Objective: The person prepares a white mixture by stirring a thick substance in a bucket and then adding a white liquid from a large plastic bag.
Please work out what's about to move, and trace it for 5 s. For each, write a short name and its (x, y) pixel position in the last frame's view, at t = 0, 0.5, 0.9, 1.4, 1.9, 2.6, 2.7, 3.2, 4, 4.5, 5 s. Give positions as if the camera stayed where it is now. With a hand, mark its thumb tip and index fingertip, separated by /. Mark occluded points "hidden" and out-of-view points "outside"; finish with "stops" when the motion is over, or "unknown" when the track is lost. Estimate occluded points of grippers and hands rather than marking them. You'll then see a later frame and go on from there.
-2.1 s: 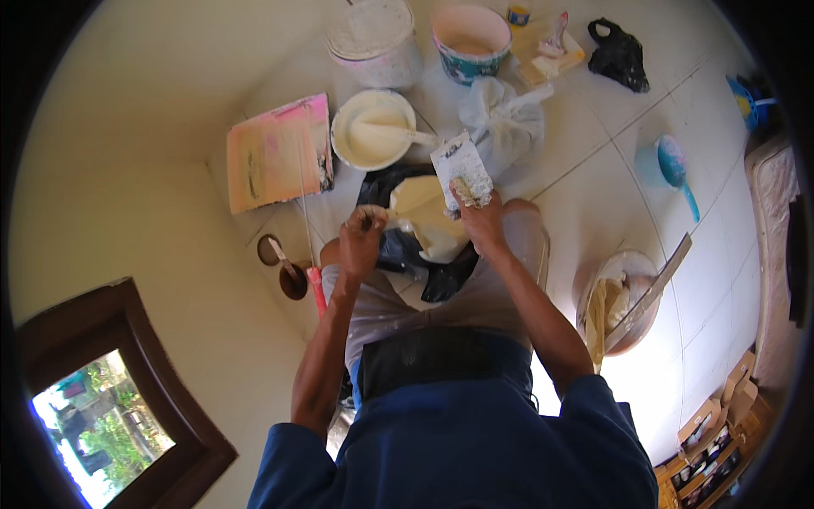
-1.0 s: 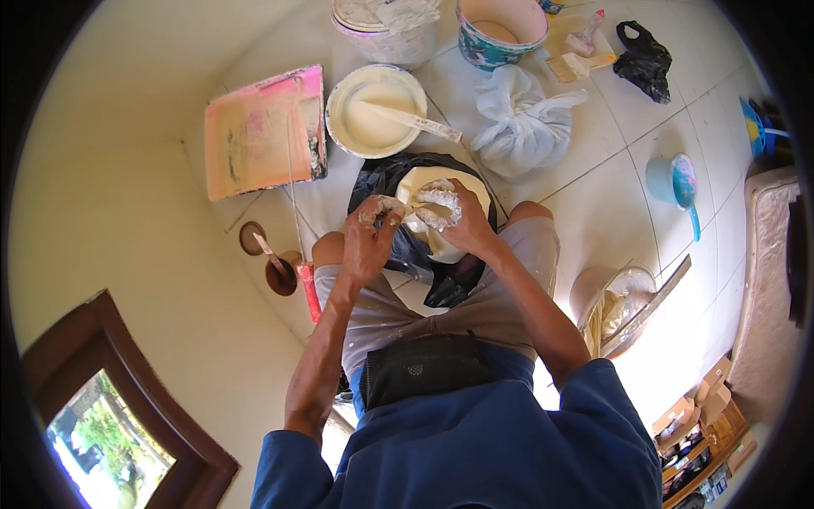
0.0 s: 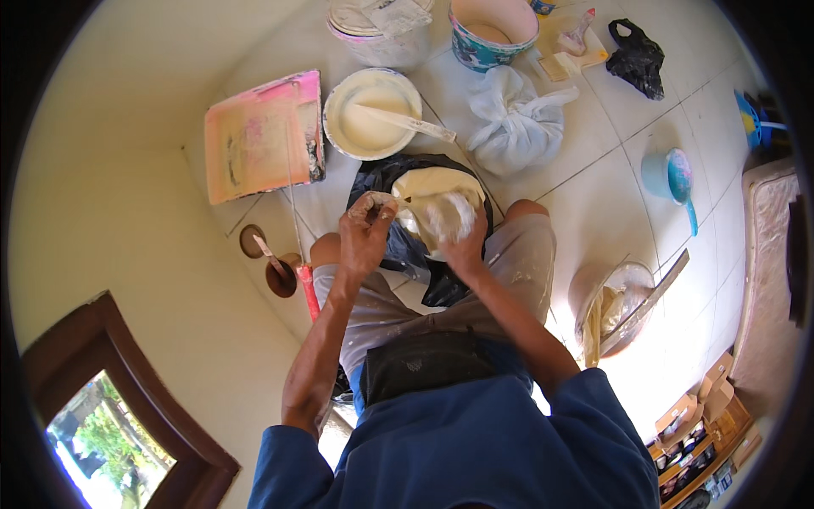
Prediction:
wooden stirring stick: (404, 121) (404, 121) (404, 121) (404, 121) (402, 120) (425, 93) (433, 88) (469, 103) (500, 26) stops
left hand: (389, 204)/(393, 205) (412, 204)/(413, 201) (401, 215)/(403, 185) (421, 207)/(416, 201) (407, 226)/(406, 224) (407, 229)/(407, 227) (408, 230)/(408, 228) (409, 234)/(410, 229) (413, 216)/(409, 215) (420, 215)/(412, 214) (401, 186)/(404, 176)
right hand: (425, 216)/(442, 201) (418, 222)/(425, 209) (432, 219)/(435, 214) (433, 226)/(437, 214) (447, 131)/(453, 115) (446, 129)/(464, 124) (430, 127)/(451, 124) (481, 148)/(486, 139) (423, 248)/(437, 228) (413, 225)/(421, 220) (425, 236)/(430, 227)

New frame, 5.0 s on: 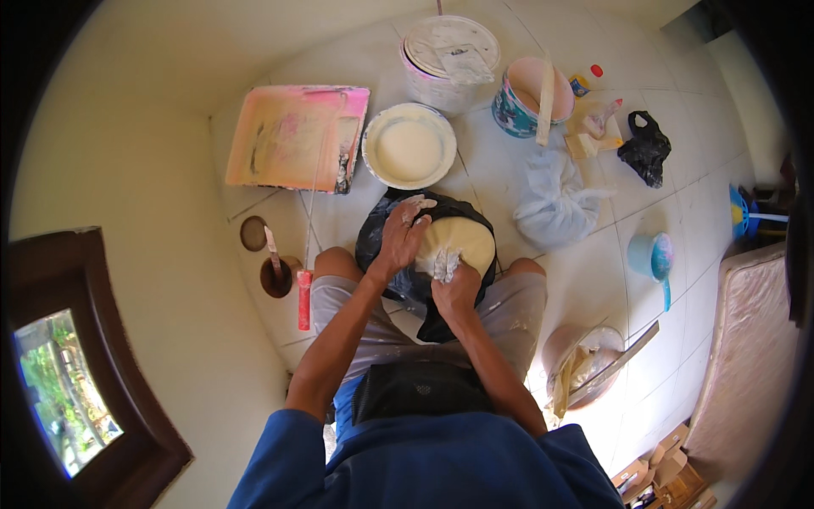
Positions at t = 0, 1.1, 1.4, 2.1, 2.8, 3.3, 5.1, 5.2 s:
large clear bag of white liquid: (455, 251) (439, 258) (449, 256) (447, 254) (450, 258) (432, 244) (436, 227) (437, 228)
right hand: (436, 270)/(442, 263) (445, 322)/(446, 307) (465, 288)/(467, 293) (446, 278)/(456, 274) (479, 306)/(478, 288) (468, 255)/(462, 239) (432, 161)/(444, 171) (432, 159)/(444, 170)

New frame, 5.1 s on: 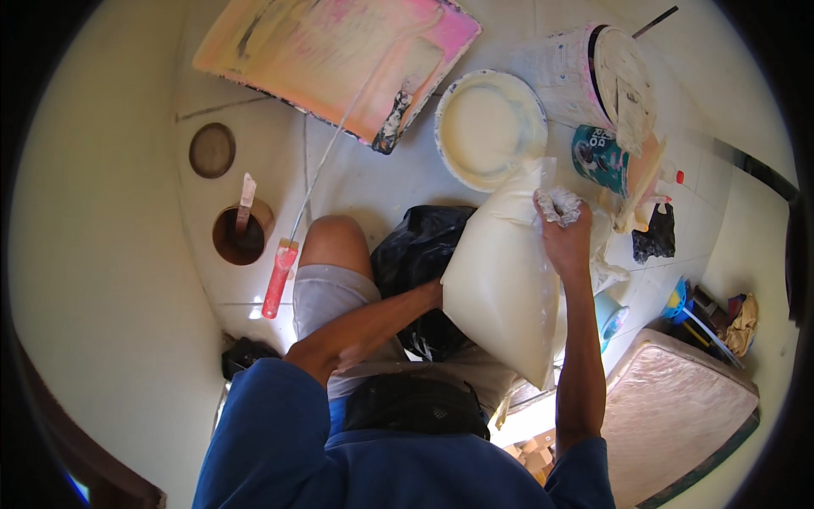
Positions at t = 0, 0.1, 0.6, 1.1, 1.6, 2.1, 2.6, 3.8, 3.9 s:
large clear bag of white liquid: (505, 274) (503, 273) (498, 289) (509, 286) (520, 288) (542, 271) (537, 283) (543, 261) (532, 267)
right hand: (539, 195)/(542, 212) (539, 190)/(543, 211) (526, 195)/(534, 206) (528, 186)/(535, 186) (541, 195)/(545, 194) (562, 167)/(572, 164) (549, 189)/(558, 183) (562, 162)/(566, 152) (547, 169)/(551, 157)

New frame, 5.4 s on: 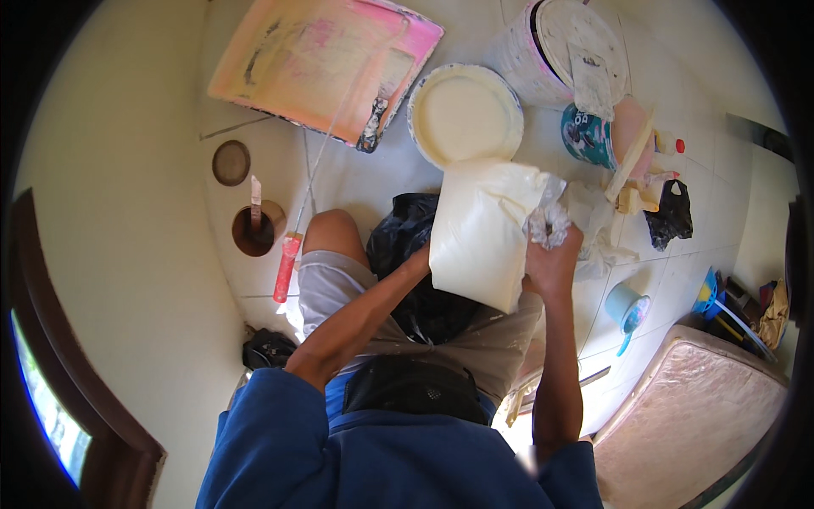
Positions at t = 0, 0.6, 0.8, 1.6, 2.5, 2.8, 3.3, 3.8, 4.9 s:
large clear bag of white liquid: (487, 232) (458, 224) (456, 223) (480, 255) (520, 262) (514, 259) (518, 261) (510, 254) (563, 227)
large black plastic bag: (421, 268) (421, 268) (421, 268) (421, 268) (421, 268) (421, 268) (421, 268) (421, 268) (496, 222)
right hand: (531, 217)/(531, 218) (494, 260)/(498, 260) (481, 251)/(487, 246) (485, 306)/(488, 298) (506, 268)/(506, 262) (503, 261)/(502, 257) (513, 269)/(513, 262) (512, 256)/(511, 251) (591, 260)/(594, 262)

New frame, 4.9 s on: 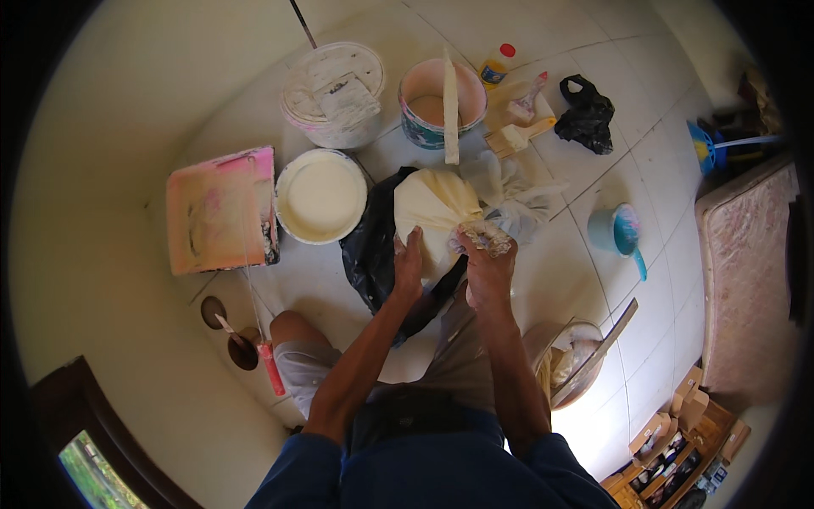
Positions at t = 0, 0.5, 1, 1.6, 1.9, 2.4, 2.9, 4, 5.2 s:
wooden stirring stick: (450, 108) (450, 108) (450, 108) (469, 93) (447, 192) (352, 209) (339, 214) (357, 285) (368, 320)
large clear bag of white liquid: (436, 219) (442, 202) stops
open bucket of white mixture: (320, 196) (320, 196) (320, 196) (320, 196) (320, 195) (321, 196) (320, 200) (321, 266) (341, 294)
left hand: (416, 228)/(407, 230) (418, 219)/(403, 225) (437, 228)/(409, 213) (321, 262)/(314, 251) (322, 239)/(317, 226) (315, 233)/(314, 221) (317, 238)/(316, 222) (322, 303)/(325, 286) (336, 327)/(336, 308)
right hand: (457, 230)/(479, 226) (475, 207)/(490, 206) (488, 179)/(498, 186) (473, 125)/(486, 125) (461, 255)/(466, 243) (383, 233)/(384, 215) (370, 236)/(373, 220) (405, 306)/(406, 286) (421, 333)/(420, 322)

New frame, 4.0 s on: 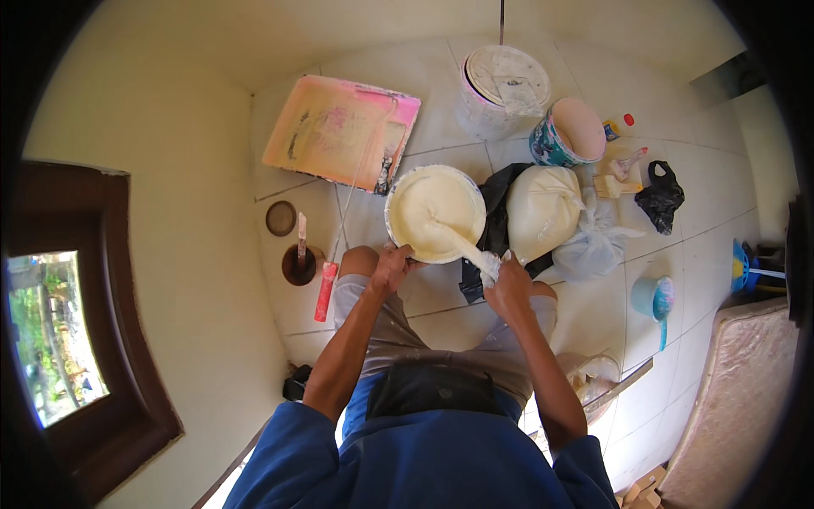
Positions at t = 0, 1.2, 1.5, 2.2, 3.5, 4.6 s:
wooden stirring stick: (459, 243) (469, 271) (491, 280) (469, 291) (455, 268) (482, 297)
open bucket of white mixture: (435, 214) (447, 247) stops
left hand: (414, 248)/(420, 236) (421, 273)/(426, 257) (420, 278)/(425, 258) (419, 279)/(422, 258) stops
right hand: (489, 280)/(496, 264) (504, 302)/(507, 292) (521, 311)/(526, 301) (507, 318)/(514, 306) (490, 305)/(495, 291) (515, 327)/(519, 310)

